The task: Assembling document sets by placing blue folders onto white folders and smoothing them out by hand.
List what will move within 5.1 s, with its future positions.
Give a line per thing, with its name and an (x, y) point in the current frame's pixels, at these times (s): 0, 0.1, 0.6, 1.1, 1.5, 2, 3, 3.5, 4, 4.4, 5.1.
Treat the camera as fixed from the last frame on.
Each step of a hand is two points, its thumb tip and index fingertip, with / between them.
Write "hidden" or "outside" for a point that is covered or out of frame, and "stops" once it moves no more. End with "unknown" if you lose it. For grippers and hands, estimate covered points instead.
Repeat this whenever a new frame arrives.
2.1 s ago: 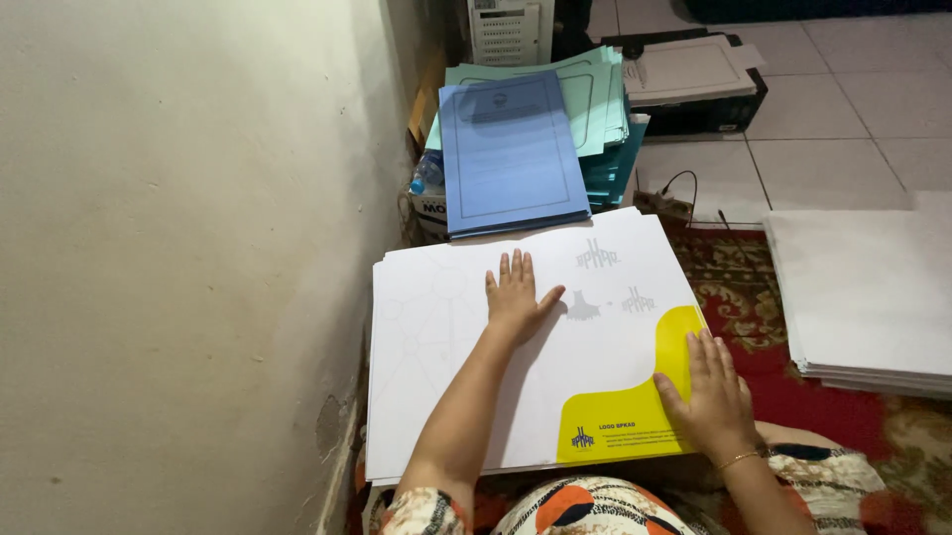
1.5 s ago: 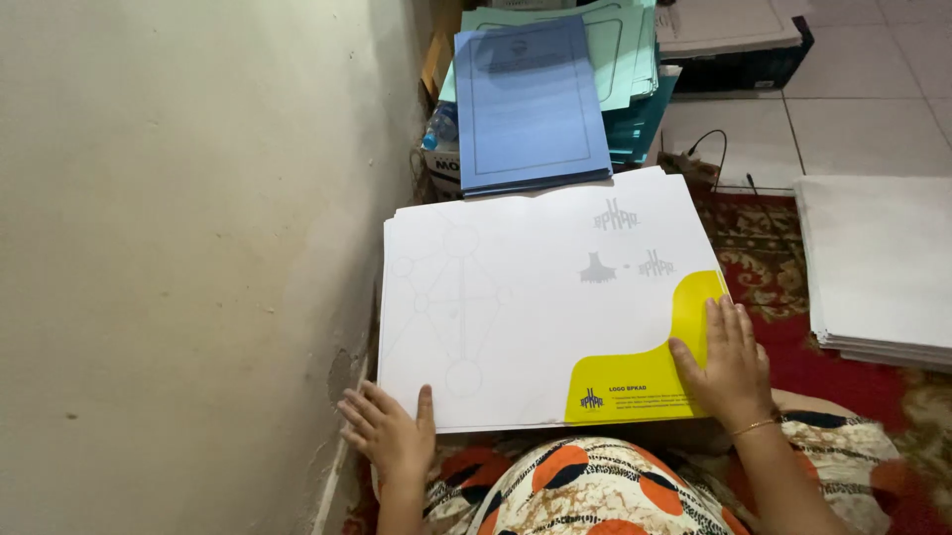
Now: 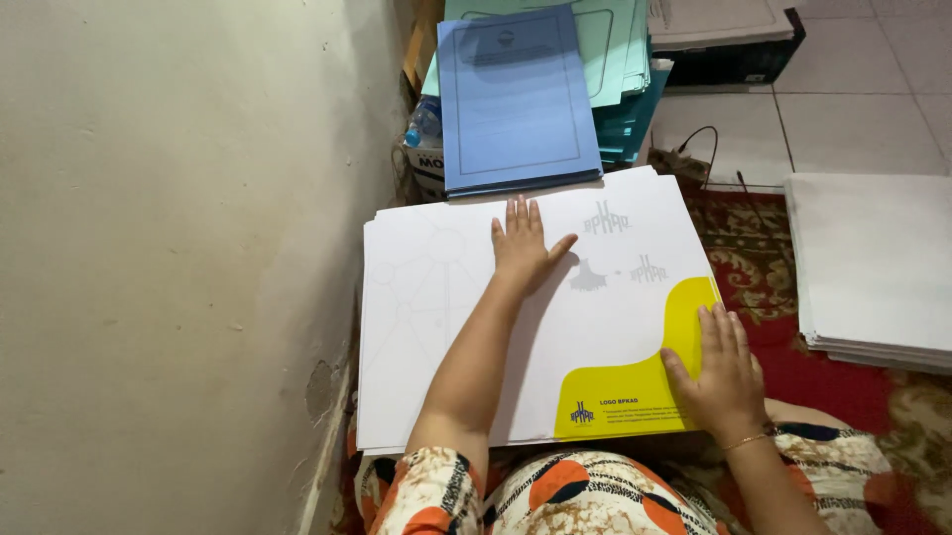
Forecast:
left hand: (577, 236)/(532, 205) (577, 231)/(530, 199) (587, 440)/(557, 362) (579, 238)/(532, 206) (558, 417)/(532, 354) (532, 395)/(471, 355) (575, 401)/(515, 352) (568, 230)/(529, 194) (580, 435)/(554, 360) (572, 228)/(530, 193) (479, 405)/(426, 364)

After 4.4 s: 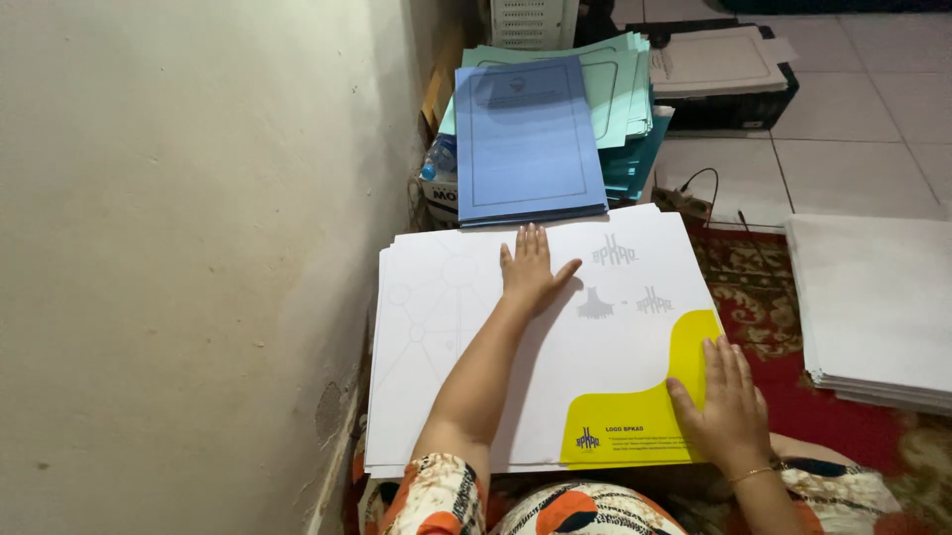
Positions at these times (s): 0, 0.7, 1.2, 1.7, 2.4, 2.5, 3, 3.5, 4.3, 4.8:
left hand: (579, 260)/(539, 227) (487, 431)/(435, 388) (574, 458)/(545, 391) (432, 408)/(365, 401) (555, 420)/(528, 373) (550, 419)/(527, 374) (455, 399)/(414, 375) (523, 411)/(475, 376) (555, 421)/(537, 372) (443, 402)/(381, 394)
right hand: (673, 382)/(709, 341) (674, 385)/(709, 342) (671, 383)/(706, 341) (671, 383)/(714, 344) (555, 409)/(556, 367) (555, 417)/(552, 374) (664, 396)/(700, 358) (666, 393)/(702, 357) (683, 392)/(714, 355) (680, 391)/(713, 356)

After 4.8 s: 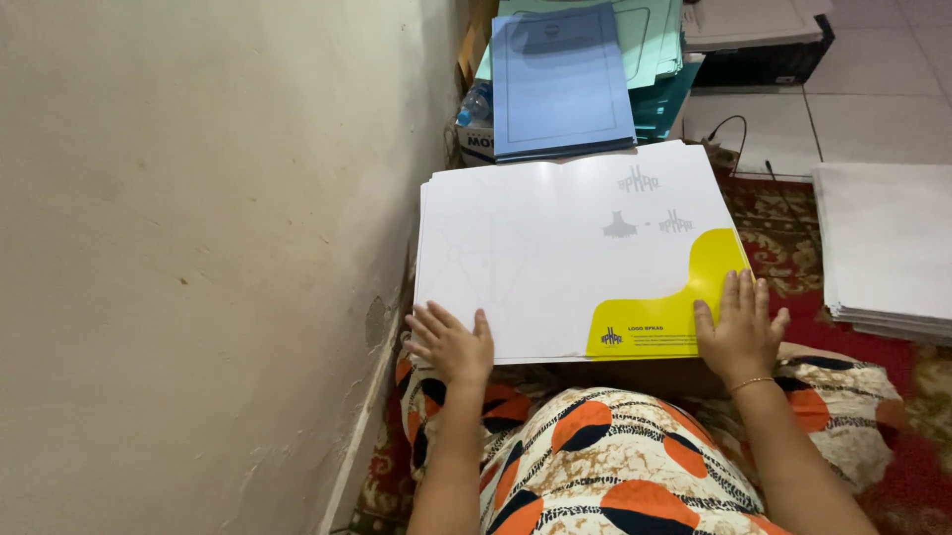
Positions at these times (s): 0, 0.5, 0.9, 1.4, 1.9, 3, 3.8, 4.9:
blue paper folder: (561, 80) (561, 80) (561, 80) (561, 80) (558, 79) (609, 141) (625, 255) (563, 257)
left hand: (480, 309)/(424, 302) (596, 319)/(579, 283) (587, 321)/(579, 283) (550, 193)/(548, 168) (528, 169)/(529, 156) (570, 236)/(569, 231) (592, 361)/(566, 318) (502, 355)/(505, 365)
right hand: (701, 302)/(734, 273) (649, 300)/(683, 270) (592, 328)/(582, 292) (607, 196)/(610, 174) (599, 178)/(609, 151) (688, 213)/(700, 195) (707, 354)/(728, 332) (731, 352)/(740, 333)

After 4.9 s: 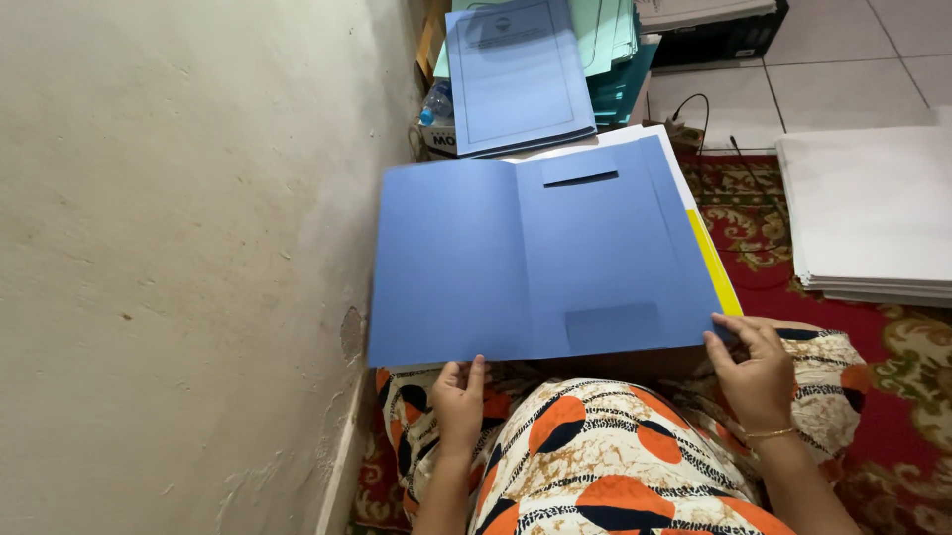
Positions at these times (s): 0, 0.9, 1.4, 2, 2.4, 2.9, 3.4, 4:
left hand: (482, 358)/(486, 367) (482, 355)/(493, 360) (468, 355)/(482, 379) (574, 254)/(533, 214) (579, 253)/(538, 216) (578, 245)/(530, 212) stops
right hand: (708, 336)/(715, 316) (751, 313)/(755, 292) (720, 315)/(728, 300) (714, 325)/(709, 288) (644, 270)/(675, 233) (612, 178)/(642, 154) (655, 274)/(675, 237) (630, 204)/(650, 174)

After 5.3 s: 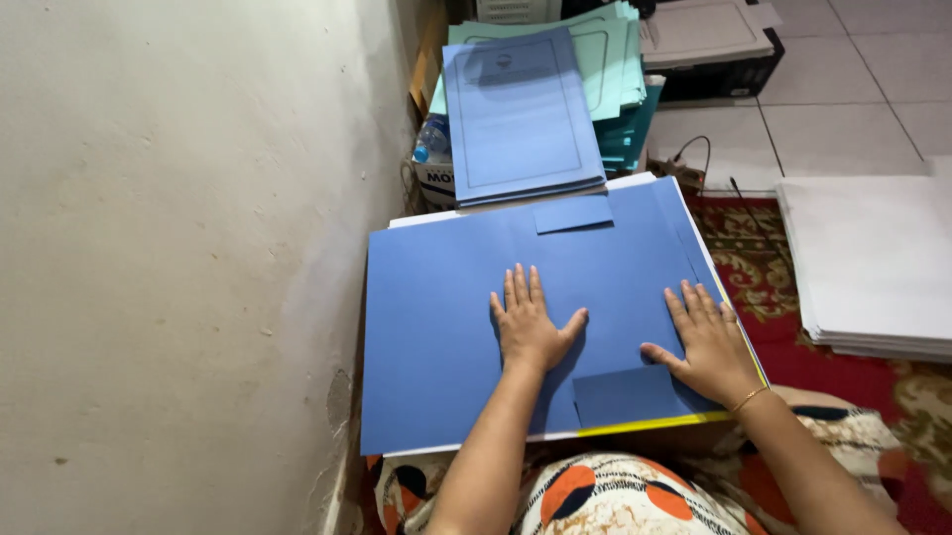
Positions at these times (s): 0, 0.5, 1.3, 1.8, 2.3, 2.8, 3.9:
right hand: (646, 348)/(668, 292) (592, 418)/(602, 345) (580, 434)/(588, 358) (643, 381)/(671, 330) (617, 225)/(646, 194) (658, 352)/(689, 307) (668, 356)/(706, 318)

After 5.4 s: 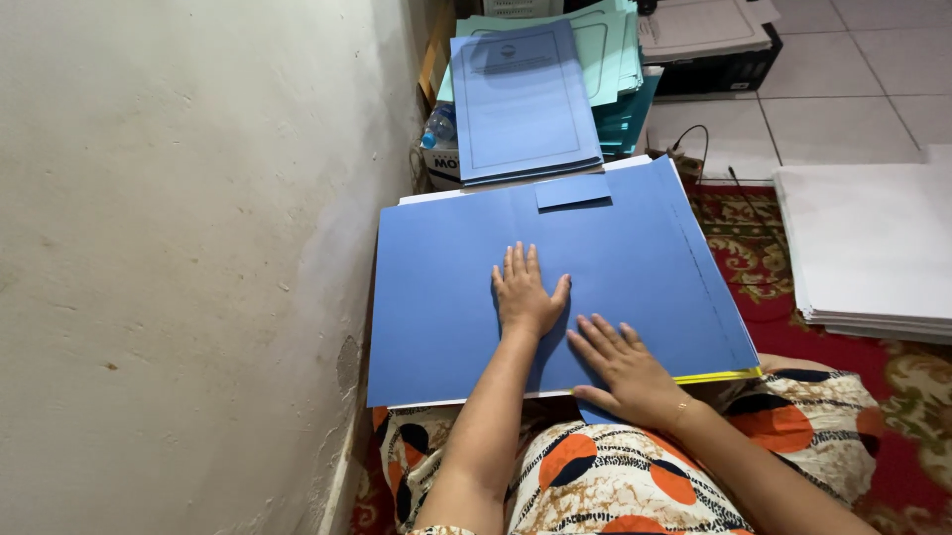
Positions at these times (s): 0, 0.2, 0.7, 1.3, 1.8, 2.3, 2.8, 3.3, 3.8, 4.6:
right hand: (568, 393)/(568, 336) (627, 366)/(644, 312) (618, 220)/(644, 187) (657, 334)/(685, 289) (613, 199)/(639, 172) (649, 306)/(672, 262) (587, 374)/(605, 314) (643, 353)/(664, 308) (571, 381)/(588, 320) (621, 389)/(602, 332)

